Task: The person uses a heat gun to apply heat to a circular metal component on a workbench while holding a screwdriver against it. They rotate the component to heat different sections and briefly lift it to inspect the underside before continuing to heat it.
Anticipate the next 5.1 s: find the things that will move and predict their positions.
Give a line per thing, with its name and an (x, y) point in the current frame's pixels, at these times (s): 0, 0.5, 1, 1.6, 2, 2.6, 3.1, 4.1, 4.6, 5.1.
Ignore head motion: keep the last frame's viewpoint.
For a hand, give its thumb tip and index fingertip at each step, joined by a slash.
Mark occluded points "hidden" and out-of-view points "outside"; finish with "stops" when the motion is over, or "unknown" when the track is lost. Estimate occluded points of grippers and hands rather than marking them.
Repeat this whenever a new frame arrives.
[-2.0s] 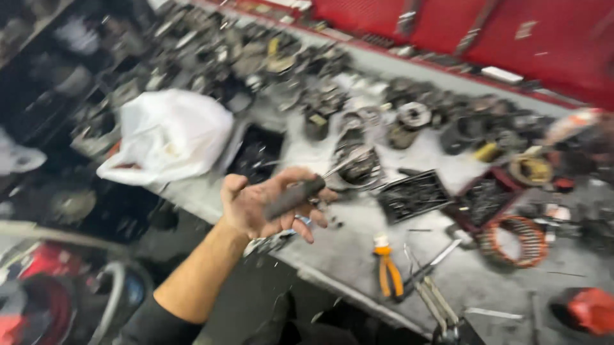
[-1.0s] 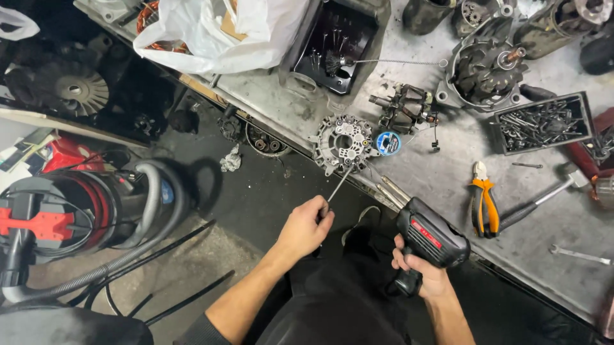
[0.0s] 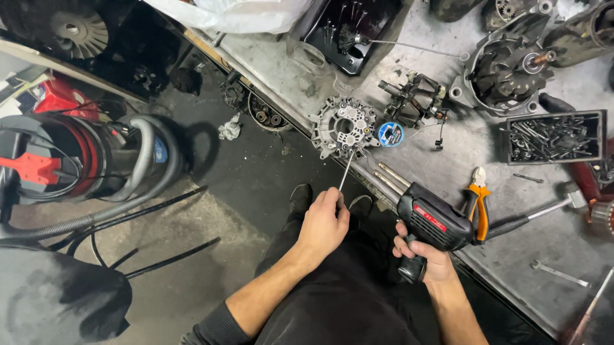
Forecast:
dark-handled screwdriver: (339, 195) (337, 197) (331, 193) (337, 192) (332, 188) (322, 183) (338, 189) (332, 179) (337, 182) (332, 175)
left hand: (344, 209)/(340, 202) (344, 209)/(339, 206) (336, 205)/(330, 198) (343, 201)/(339, 191) (339, 193)/(336, 191) (329, 191)/(323, 181) (347, 194)/(347, 195) (333, 185)/(326, 181) (348, 189)/(342, 191) (340, 181)/(330, 179)
right hand: (414, 249)/(405, 216) (421, 248)/(409, 218) (421, 247)/(409, 213) (424, 247)/(411, 215) (422, 247)/(410, 214) (422, 245)/(409, 214) (423, 246)/(410, 217) (423, 242)/(411, 212) stops

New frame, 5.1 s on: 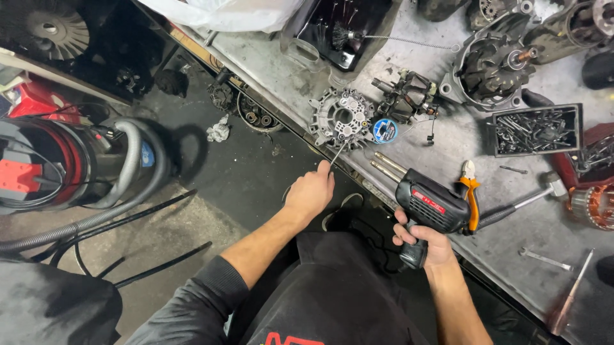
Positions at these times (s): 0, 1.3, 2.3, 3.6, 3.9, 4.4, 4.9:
dark-handled screwdriver: (325, 170) (310, 167) (315, 173) (322, 174) stops
left hand: (332, 175)/(323, 173) (313, 173)/(307, 123) (324, 176)/(309, 132) (330, 185)/(323, 139) (331, 179)/(321, 151) (331, 175)/(325, 166) (329, 175)/(323, 164)

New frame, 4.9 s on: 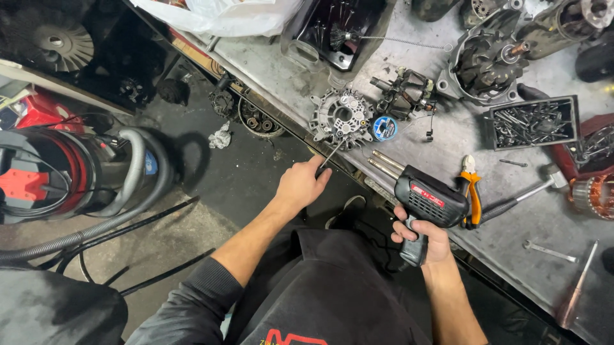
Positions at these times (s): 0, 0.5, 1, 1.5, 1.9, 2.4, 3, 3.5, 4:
dark-handled screwdriver: (320, 168) (320, 167) (320, 166) (322, 164) (324, 163) (316, 154) (308, 155) (308, 155) (324, 163)
black soldering gun with red label: (428, 198) (426, 199) (426, 199) (427, 199) (426, 199) (428, 199) (428, 197) (429, 197) (476, 244)
left hand: (329, 172)/(323, 162) (329, 169)/(324, 156) (332, 169)/(330, 170) (330, 166)/(322, 162) (331, 167)/(323, 163) (322, 161)/(315, 155) (311, 162)/(311, 127) (309, 160)/(312, 132) (333, 171)/(316, 130)
right hand: (417, 226)/(404, 200) (416, 226)/(403, 202) (417, 226)/(403, 201) (416, 226)/(403, 201) (414, 226)/(402, 202) (416, 226)/(403, 201) (418, 224)/(404, 200) (420, 225)/(405, 200) (454, 271)/(443, 239)

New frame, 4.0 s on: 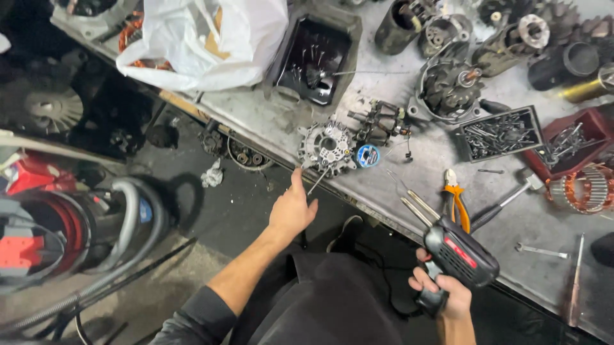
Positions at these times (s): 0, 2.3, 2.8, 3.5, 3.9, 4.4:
dark-handled screwdriver: (305, 197) hidden hidden (299, 157) (314, 187) (329, 184)
black soldering gun with red label: (457, 253) hidden hidden (423, 208) (423, 210) (414, 221)

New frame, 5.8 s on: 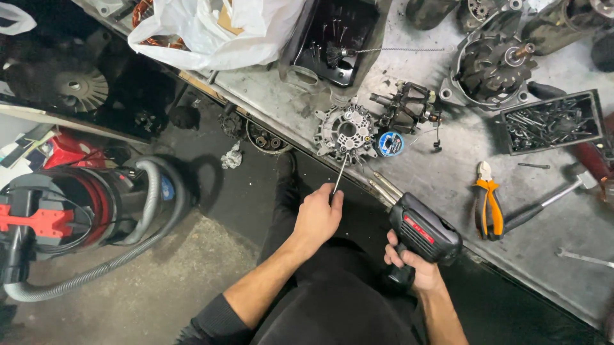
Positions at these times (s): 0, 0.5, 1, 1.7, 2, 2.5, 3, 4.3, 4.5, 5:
dark-handled screwdriver: (333, 196) (332, 195) (338, 192) (324, 180) (318, 172) (324, 172) (322, 176) (323, 186) (328, 188) (327, 182)
black soldering gun with red label: (420, 230) (422, 226) (423, 227) (426, 227) (428, 227) (414, 240) (411, 249) (409, 260) stops
left hand: (340, 193)/(336, 190) (340, 192)/(337, 188) (337, 188)/(349, 185) (331, 187)/(321, 181) (320, 179)/(316, 171) (327, 181)/(323, 174) (330, 181)/(325, 169) (330, 198)/(330, 143) (333, 195)/(326, 170) (334, 191)/(325, 183)
right hand: (406, 258)/(396, 225) (408, 255)/(397, 225) (411, 253)/(398, 224) (414, 252)/(400, 224) (417, 252)/(402, 225) (396, 265)/(389, 237) (391, 272)/(383, 247) (389, 281)/(385, 250) (387, 281)/(383, 250) (384, 283)/(381, 252)

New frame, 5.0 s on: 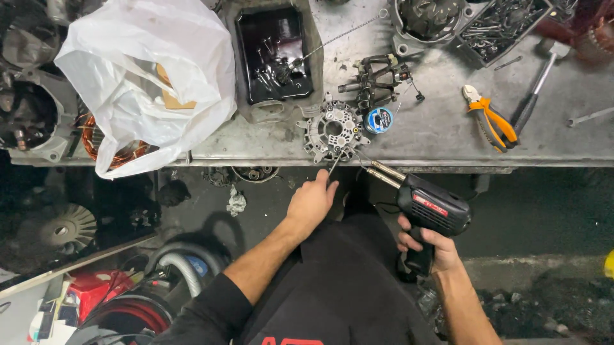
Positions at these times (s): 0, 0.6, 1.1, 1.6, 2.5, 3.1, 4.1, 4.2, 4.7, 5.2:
dark-handled screwdriver: (326, 180) (322, 177) (315, 184) (319, 186) (312, 185) (325, 185) (325, 182) (323, 181) (313, 190) (269, 161)
left hand: (336, 184)/(324, 182) (330, 182)/(322, 182) (330, 188)/(325, 195) (331, 190)/(319, 188) (318, 190)/(303, 151) (334, 192)/(319, 162) (330, 190)/(324, 178) (329, 189)/(323, 178) (326, 193)/(315, 180) (267, 173)/(268, 160)
right hand: (427, 234)/(407, 210) (428, 232)/(408, 209) (434, 231)/(410, 210) (432, 230)/(408, 210) (435, 228)/(410, 206) (436, 228)/(410, 206) (433, 227)/(409, 206) (430, 227)/(408, 207) (408, 244)/(397, 223) (416, 238)/(399, 207)

